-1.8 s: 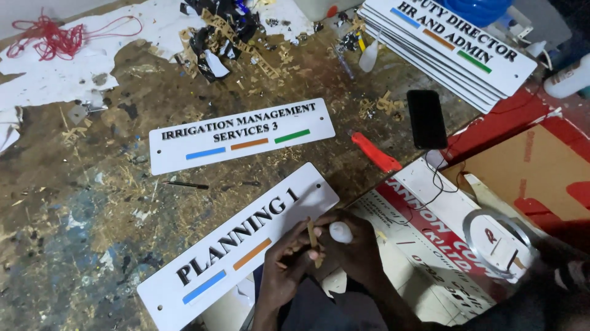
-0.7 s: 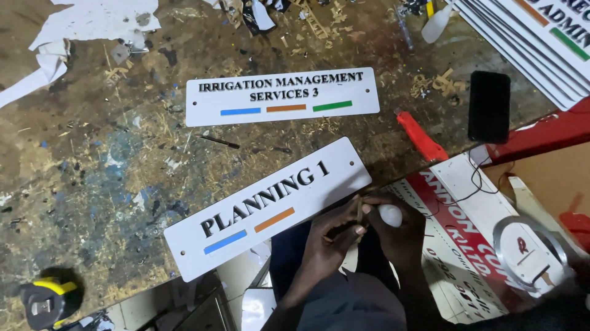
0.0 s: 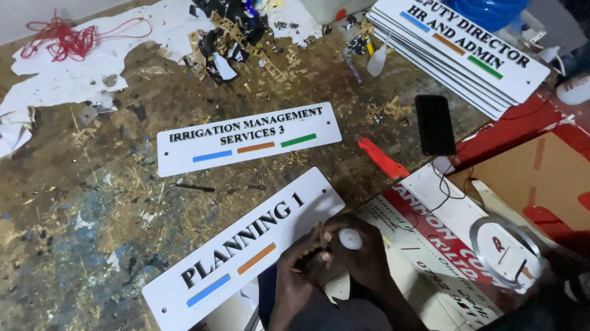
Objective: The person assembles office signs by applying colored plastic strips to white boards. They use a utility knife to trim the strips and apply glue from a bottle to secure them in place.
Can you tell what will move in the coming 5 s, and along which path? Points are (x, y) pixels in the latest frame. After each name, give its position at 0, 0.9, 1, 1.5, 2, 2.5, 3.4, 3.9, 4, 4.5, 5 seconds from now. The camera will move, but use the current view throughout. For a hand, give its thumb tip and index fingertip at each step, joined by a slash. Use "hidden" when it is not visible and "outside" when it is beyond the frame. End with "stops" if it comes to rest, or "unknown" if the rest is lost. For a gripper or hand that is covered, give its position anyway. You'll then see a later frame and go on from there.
green plastic strip: (324, 241) (318, 246) (315, 246) (281, 234) (239, 225) (213, 224) (235, 243) (251, 238) (253, 238) (257, 241) (260, 239)
small translucent glue bottle: (350, 239) (345, 247) (347, 255) (352, 266) (394, 181) (369, 184) (327, 241) (323, 245) stops
brown backing paper strip: hidden hidden (319, 254) (307, 257) hidden hidden hidden hidden hidden hidden hidden
left hand: (329, 253)/(328, 238) (322, 253)/(315, 222) (317, 253)/(309, 222) (281, 242)/(274, 215) (237, 232)/(235, 215) (214, 231)/(208, 223) (240, 259)/(231, 233) (260, 257)/(249, 236) (262, 256)/(251, 238) (262, 258)/(254, 243) (265, 259)/(257, 245)
right hand: (332, 238)/(328, 234) (323, 238)/(325, 241) (341, 256)/(324, 242) (326, 262)/(327, 262) (375, 175)/(380, 176) (355, 189)/(362, 174) (321, 248)/(328, 234) (316, 251)/(323, 238) stops

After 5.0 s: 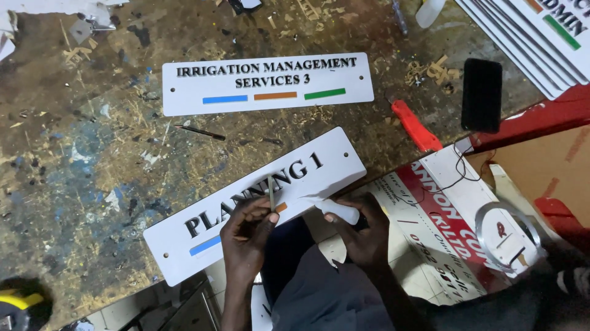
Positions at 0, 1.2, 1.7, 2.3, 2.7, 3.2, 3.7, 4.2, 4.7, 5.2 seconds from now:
green plastic strip: (272, 195) (294, 192) (301, 192) (303, 193) (307, 195) (313, 193) (303, 190) (307, 196) (312, 203) (319, 205)
small translucent glue bottle: (339, 211) (359, 201) (367, 198) (372, 197) (375, 191) (389, 141) (373, 132) stops
left hand: (276, 216)/(268, 200) (290, 211)/(286, 196) (294, 209)/(292, 194) (296, 208)/(296, 192) (299, 207)/(300, 192) (307, 206)/(307, 189) (295, 202)/(296, 186) (301, 205)/(300, 184) (289, 201)/(283, 185) (294, 197)/(298, 186)
right hand: (328, 215)/(338, 204) (348, 206)/(359, 198) (357, 202)/(369, 195) (361, 201)/(373, 195) (372, 197)/(376, 191) (386, 149)/(393, 134) (397, 142)/(413, 140) (335, 194)/(322, 187) (335, 204)/(326, 201) (340, 213)/(331, 202)

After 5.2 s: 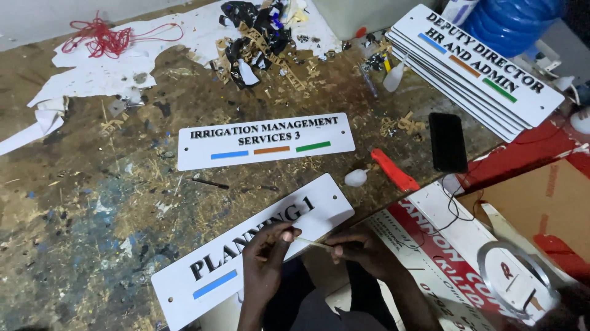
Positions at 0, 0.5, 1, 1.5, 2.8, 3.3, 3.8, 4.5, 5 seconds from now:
green plastic strip: (313, 243) (346, 231) (311, 222) (306, 228) stops
left hand: (289, 234)/(293, 225) (217, 239)/(244, 213) (278, 239)/(279, 226) (285, 248)/(284, 234) (290, 245)/(288, 237) stops
right hand: (334, 250)/(325, 241) (348, 235)/(342, 226) (331, 217)/(322, 213) (326, 223)/(315, 220) (323, 223)/(314, 222) (329, 221)/(318, 214) stops

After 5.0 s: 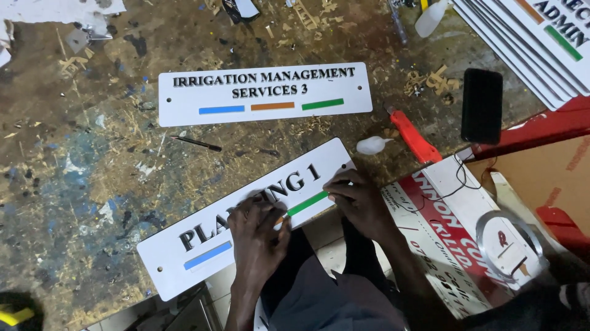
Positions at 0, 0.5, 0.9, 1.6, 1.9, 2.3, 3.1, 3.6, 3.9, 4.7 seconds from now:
white PLANNING 1 sign: (250, 218) (250, 218) (250, 218) (250, 218) (250, 218) (250, 218) (255, 206) (262, 204) (259, 203) (255, 212)
green plastic strip: (307, 203) (307, 203) (307, 203) (308, 203) (308, 204) (308, 204) (312, 197) (320, 192) stops
left hand: (287, 220)/(285, 209) (287, 220)/(284, 210) (288, 221)/(285, 210) (287, 219)/(285, 210) (287, 219)/(284, 209) (286, 221)/(284, 208) (286, 205)/(288, 194) (289, 200)/(292, 190) (288, 202)/(291, 191) (278, 211)/(282, 204)
right hand: (331, 196)/(323, 190) (332, 197)/(323, 192) (331, 195)/(322, 190) (332, 195)/(322, 190) (332, 196)/(323, 191) (332, 196)/(323, 190) (341, 192)/(332, 185) (383, 172)/(388, 160) (381, 172)/(395, 160) (341, 204)/(328, 200)

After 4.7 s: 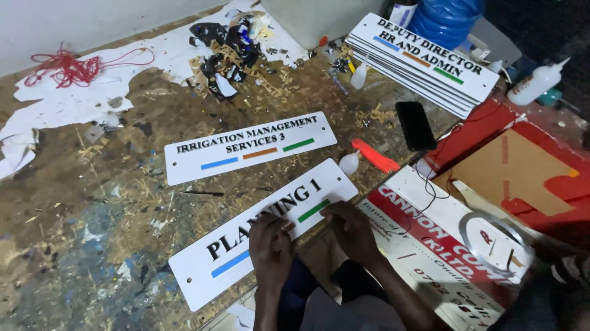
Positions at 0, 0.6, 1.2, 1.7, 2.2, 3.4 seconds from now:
blue plastic strip: (231, 263) (238, 252) (243, 256) (297, 234) (305, 229) (319, 239)
left hand: (282, 228)/(285, 222) (246, 267)/(243, 253) (248, 252)/(252, 248) (293, 242)/(288, 225) (302, 243)/(296, 228) (305, 252)/(300, 234)
right hand: (333, 214)/(321, 213) (313, 233)/(314, 228) (311, 242)/(306, 235) (299, 229)/(292, 227) (308, 229)/(303, 228) (318, 234)/(312, 235)

